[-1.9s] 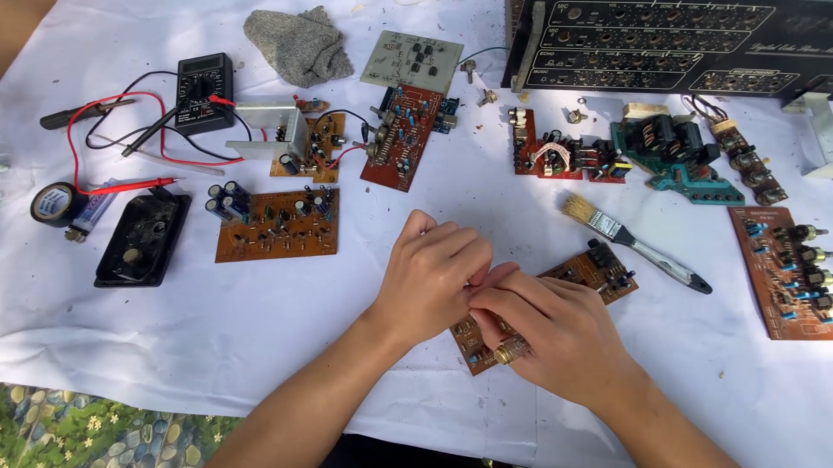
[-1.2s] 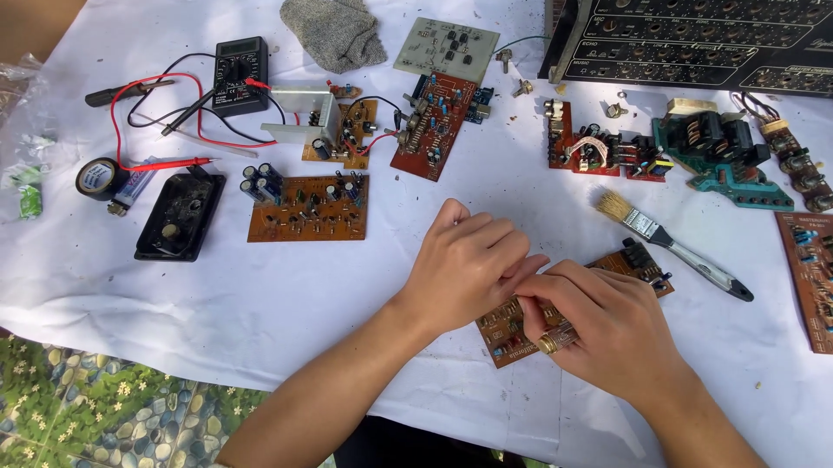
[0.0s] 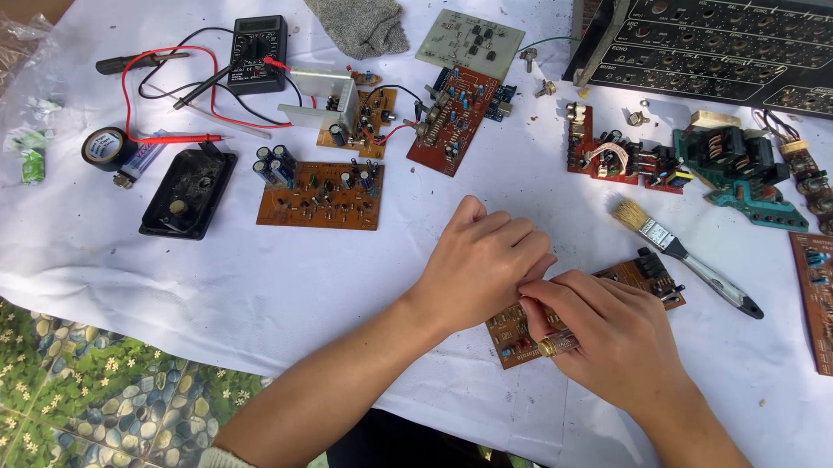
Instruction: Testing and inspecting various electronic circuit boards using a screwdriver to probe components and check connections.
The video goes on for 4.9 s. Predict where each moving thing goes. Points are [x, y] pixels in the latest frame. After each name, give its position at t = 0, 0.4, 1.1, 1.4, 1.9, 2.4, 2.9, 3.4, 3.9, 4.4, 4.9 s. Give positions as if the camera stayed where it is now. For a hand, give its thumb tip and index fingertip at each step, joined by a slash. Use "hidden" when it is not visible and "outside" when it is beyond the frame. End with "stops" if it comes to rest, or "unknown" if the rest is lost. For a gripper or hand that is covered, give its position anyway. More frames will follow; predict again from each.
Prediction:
clear-handled tester screwdriver with gold cap: [558, 342] [542, 336] [560, 343] [538, 335] [549, 341] [562, 341] [564, 344] [558, 342] [563, 342] [588, 344] [582, 343]
left hand: [538, 239]/[515, 269] [516, 244]/[517, 269] [512, 246]/[521, 271] [509, 248]/[518, 271] [527, 252]/[525, 273] [526, 243]/[519, 272] [548, 249]/[521, 272] [516, 256]/[525, 279] [527, 252]/[524, 279] [554, 254]/[525, 277] [555, 257]/[525, 276]
right hand: [558, 300]/[531, 296] [561, 301]/[538, 312] [572, 304]/[534, 303] [554, 308]/[538, 318] [551, 301]/[549, 316] [549, 293]/[537, 301] [537, 294]/[536, 300] [537, 301]/[546, 312] [546, 302]/[546, 310] [554, 298]/[545, 295] [552, 296]/[542, 296]

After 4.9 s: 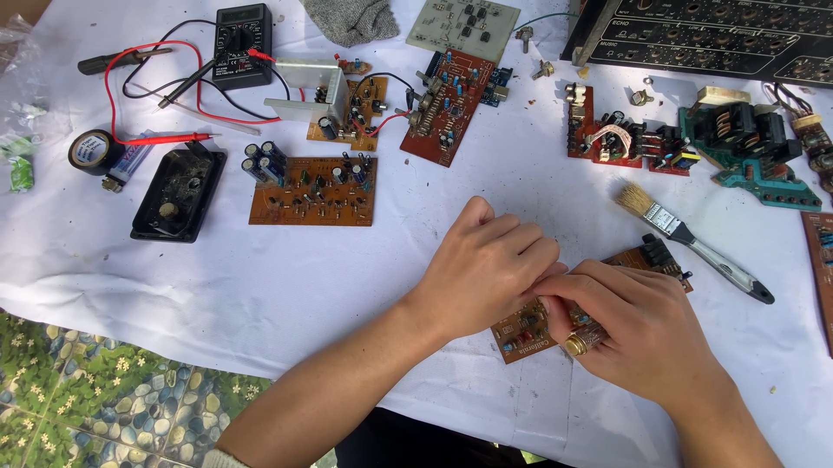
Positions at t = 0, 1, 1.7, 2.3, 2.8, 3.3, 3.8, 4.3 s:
clear-handled tester screwdriver with gold cap: [586, 338] [582, 339] [574, 340] [552, 327] [560, 330] [551, 329] stops
left hand: [556, 249]/[525, 269] [561, 249]/[524, 268] [555, 245]/[523, 271] [513, 261]/[523, 278] [509, 258]/[519, 279] [509, 264]/[520, 278] stops
right hand: [553, 290]/[543, 290] [544, 297]/[538, 293] [540, 297]/[539, 297] [539, 310]/[549, 306] [533, 305]/[543, 304] [553, 314]/[553, 309] [544, 315]/[548, 309] [541, 311]/[547, 306]

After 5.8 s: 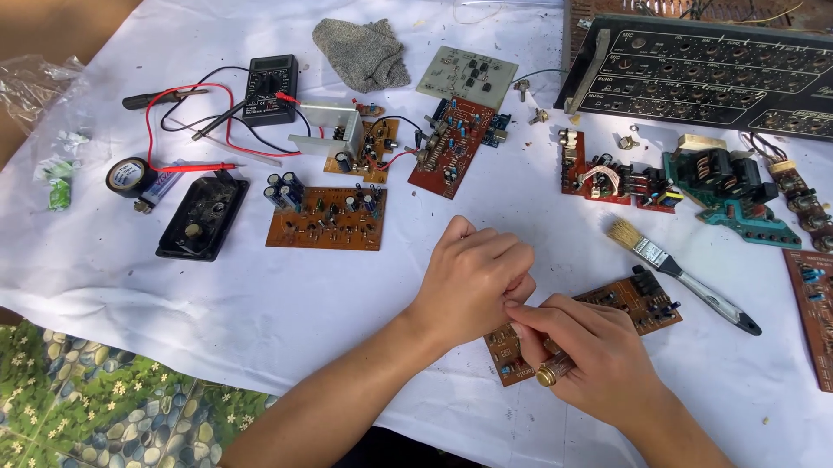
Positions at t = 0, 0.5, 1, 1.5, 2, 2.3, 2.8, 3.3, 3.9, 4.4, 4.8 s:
clear-handled tester screwdriver with gold cap: [556, 368] [558, 374] [571, 376] [690, 337] [699, 320] [651, 327] [641, 332] [636, 333] [634, 329] stops
left hand: [497, 271]/[499, 283] [495, 269]/[496, 288] [497, 274]/[499, 295] [508, 268]/[503, 295] [574, 352]/[503, 305] [565, 397]/[499, 313] [570, 377]/[504, 315] [569, 380]/[504, 315] [567, 384]/[509, 316] stops
right hand: [525, 319]/[516, 312] [534, 318]/[522, 316] [535, 327]/[519, 319] [781, 367]/[670, 315] [693, 318]/[655, 319] [628, 327]/[609, 321] [620, 331]/[602, 329] [613, 334]/[593, 330] [604, 330]/[592, 329] stops

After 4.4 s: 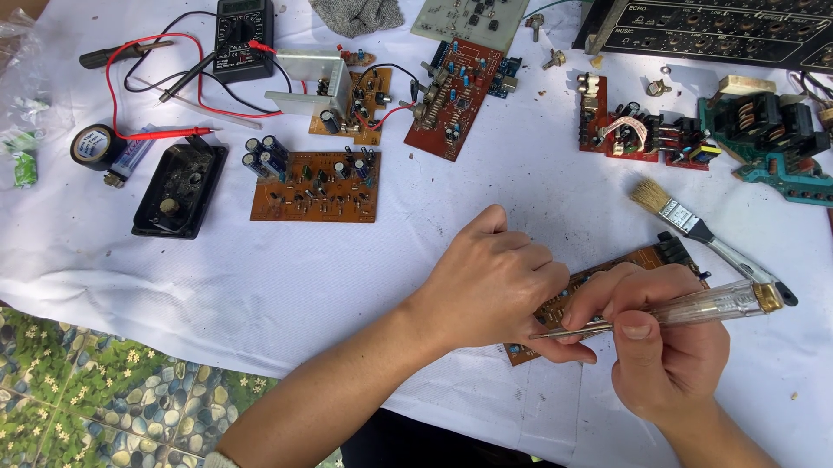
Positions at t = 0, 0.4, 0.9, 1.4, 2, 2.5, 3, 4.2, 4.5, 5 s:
clear-handled tester screwdriver with gold cap: [668, 313] [668, 315] [673, 317] [689, 328] [560, 363] [545, 377] [540, 370] [552, 390] [546, 376] [552, 390]
left hand: [590, 371]/[523, 295] [590, 372]/[525, 296] [590, 371]/[526, 295] [586, 341]/[523, 297] [537, 300]/[530, 306] [533, 328]/[520, 336] [535, 335]/[520, 333] [537, 346]/[513, 329] [533, 331]/[511, 330] [534, 330]/[508, 324]
right hand: [634, 314]/[616, 311] [635, 316]/[618, 314] [639, 320]/[620, 314] [667, 337]/[637, 329] [562, 335]/[536, 328] [555, 351]/[534, 352] [547, 354]/[531, 349] [528, 360]/[546, 355] [534, 353]/[523, 340] [526, 356]/[525, 348]

